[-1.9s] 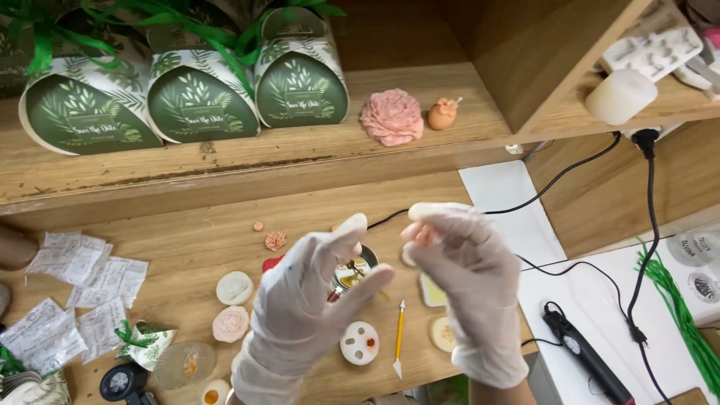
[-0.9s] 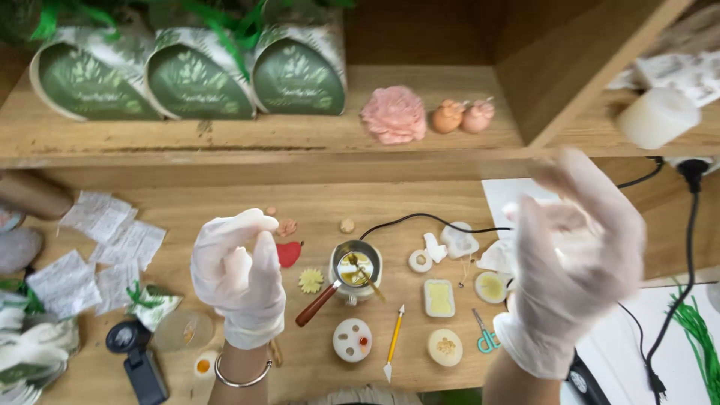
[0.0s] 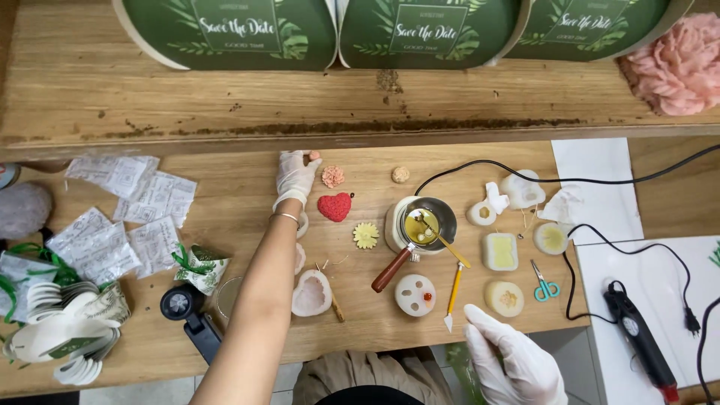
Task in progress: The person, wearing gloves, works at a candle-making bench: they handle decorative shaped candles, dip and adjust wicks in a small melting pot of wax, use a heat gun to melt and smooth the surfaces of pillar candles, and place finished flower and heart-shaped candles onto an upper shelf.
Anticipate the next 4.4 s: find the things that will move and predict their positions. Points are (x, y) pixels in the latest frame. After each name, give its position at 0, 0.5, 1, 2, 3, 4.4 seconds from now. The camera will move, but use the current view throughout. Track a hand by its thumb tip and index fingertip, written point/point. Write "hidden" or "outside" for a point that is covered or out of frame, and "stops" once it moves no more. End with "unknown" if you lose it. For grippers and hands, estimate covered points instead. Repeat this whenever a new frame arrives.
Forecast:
small peach-pink rosebud candle: (314, 155) (424, 212) (589, 212) outside hidden hidden
peach carnation flower candle: (332, 175) (332, 175) (332, 175) (332, 175) (332, 175) (474, 177)
left hand: (320, 163)/(309, 153) (421, 227)/(415, 191) (572, 256)/(582, 196) (655, 160)/(704, 89) (305, 240)/(289, 213) (500, 227)/(495, 118)
right hand: (472, 329)/(475, 310) (456, 268)/(474, 226) (583, 233)/(591, 193) outside (441, 339)/(433, 317) (630, 114)/outside

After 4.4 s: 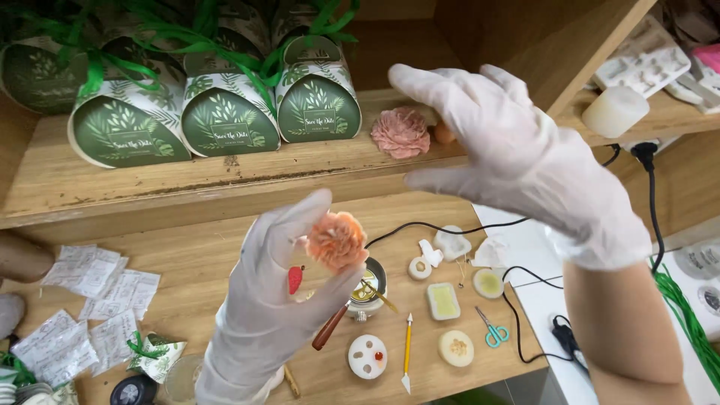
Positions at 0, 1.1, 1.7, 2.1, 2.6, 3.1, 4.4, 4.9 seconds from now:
large pink peony candle: (401, 132) (398, 95) hidden hidden hidden hidden hidden hidden
peach carnation flower candle: (336, 240) (395, 151) (421, 111) (380, 131) stops
red heart candle: (295, 278) (295, 278) (295, 278) (295, 278) (302, 268) (297, 277) (291, 273) (363, 295)
left hand: (357, 273)/(322, 202) (421, 167)/(381, 121) (441, 126)/(382, 82) (302, 278)/(292, 271) (310, 284)/(294, 250) (297, 294)/(285, 265) (297, 289)/(289, 273) (356, 319)/(366, 256)
right hand: (417, 186)/(404, 77) (375, 111)/(399, 108) (419, 154)/(412, 133) (467, 312)/(457, 289) (484, 380)/(480, 356) (416, 378)/(414, 349) (377, 365)/(377, 334) (374, 318)/(360, 293)

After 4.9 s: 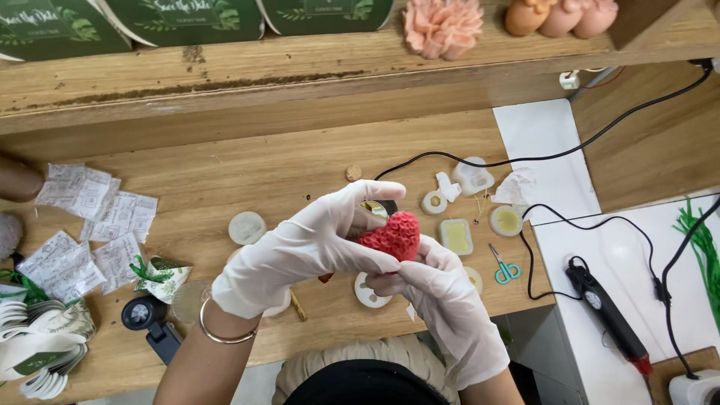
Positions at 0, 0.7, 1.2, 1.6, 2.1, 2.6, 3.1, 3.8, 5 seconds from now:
small pink rosebud candle: (561, 17) (561, 17) (561, 17) (517, 25) hidden hidden hidden outside outside
small peach-pink rosebud candle: (595, 17) (595, 17) (595, 17) (550, 18) (544, 26) outside outside outside outside
red heart candle: (391, 237) (488, 126) (509, 92) (520, 126) (510, 133) (508, 133) (502, 135) (515, 33) (508, 31)
left hand: (388, 264)/(399, 194) (456, 60)/outside (520, 8)/outside (553, 71)/outside (561, 66)/(527, 18) outside outside (585, 31)/outside (544, 194)/(477, 94)
right hand: (403, 263)/(386, 235) (512, 153)/(490, 123) (546, 114)/(511, 89) (552, 148)/(521, 126) (542, 154)/(511, 127) (540, 154)/(511, 124) (536, 157)/(506, 126) (555, 49)/(521, 25) (529, 58)/(524, 86)

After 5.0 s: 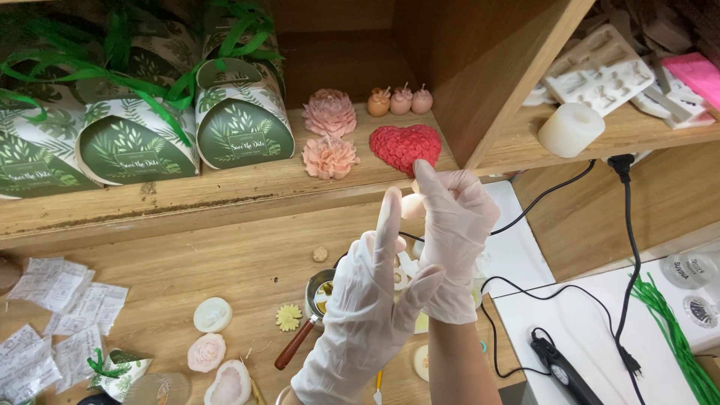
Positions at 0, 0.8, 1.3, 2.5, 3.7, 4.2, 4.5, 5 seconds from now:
rectangular silicone mold with yellow wax: (421, 322) (421, 322) (421, 322) (411, 295) outside outside outside outside
left hand: (442, 285)/(379, 202) (266, 393)/(259, 375) (266, 387)/(253, 396) outside/(293, 397) outside outside outside outside
right hand: (424, 167)/(426, 187) outside (438, 394)/(432, 367) (393, 308)/(434, 282) (358, 367)/(350, 346) outside outside outside

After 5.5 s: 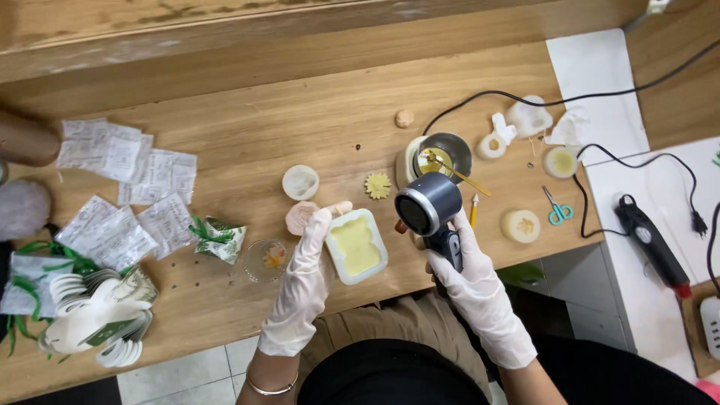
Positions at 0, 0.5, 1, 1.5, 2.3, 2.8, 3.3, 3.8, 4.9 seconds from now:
rectangular silicone mold with yellow wax: (356, 245) (379, 223) (421, 232) (408, 239) (373, 267) (372, 270) (374, 278) (380, 278) (400, 288)
dark handheld mini fan: (436, 225) (459, 240) (476, 215) (464, 213) (443, 233) (446, 235) (445, 243) (455, 245) (449, 258)
left hand: (318, 214)/(347, 207) (345, 186)/(387, 196) (382, 196)/(421, 196) (362, 206)/(413, 201) (317, 234)/(376, 233) (314, 238)/(378, 236) (319, 250)/(376, 238) (328, 247)/(384, 242) (344, 253)/(402, 256)
right hand: (432, 259)/(454, 205) (454, 263)/(467, 219) (471, 243)/(479, 196) (460, 247)/(476, 191) (448, 267)/(447, 213) (449, 269)/(451, 213) (448, 277)/(451, 222) (455, 278)/(459, 227) (454, 292)/(450, 248)

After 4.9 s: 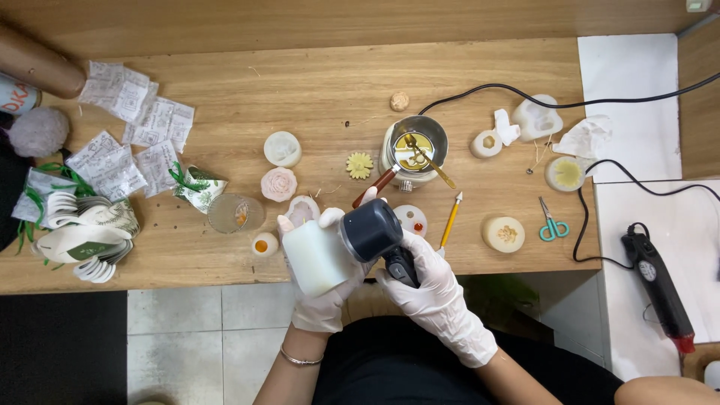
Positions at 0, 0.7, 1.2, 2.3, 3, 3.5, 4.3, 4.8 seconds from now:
rectangular silicone mold with yellow wax: (318, 256) (287, 214) (280, 199) (317, 202) (331, 203) (335, 206) (339, 201) (345, 203)
dark handheld mini fan: (380, 241) (366, 213) (356, 204) (397, 195) (399, 194) (405, 197) stops
left hand: (276, 213)/(321, 226) (260, 167)/(302, 185) (251, 155)/(299, 171) (282, 152)/(328, 170) (294, 154)/(338, 173) (303, 156)/(345, 173) (307, 155)/(346, 172) (312, 156)/(356, 169)
right hand: (379, 276)/(386, 232) (352, 242)/(365, 208) (345, 233)/(361, 198) (383, 219)/(401, 190) (387, 223)/(402, 194) (393, 221)/(406, 191) (386, 217)/(399, 190) (388, 217)/(400, 184)

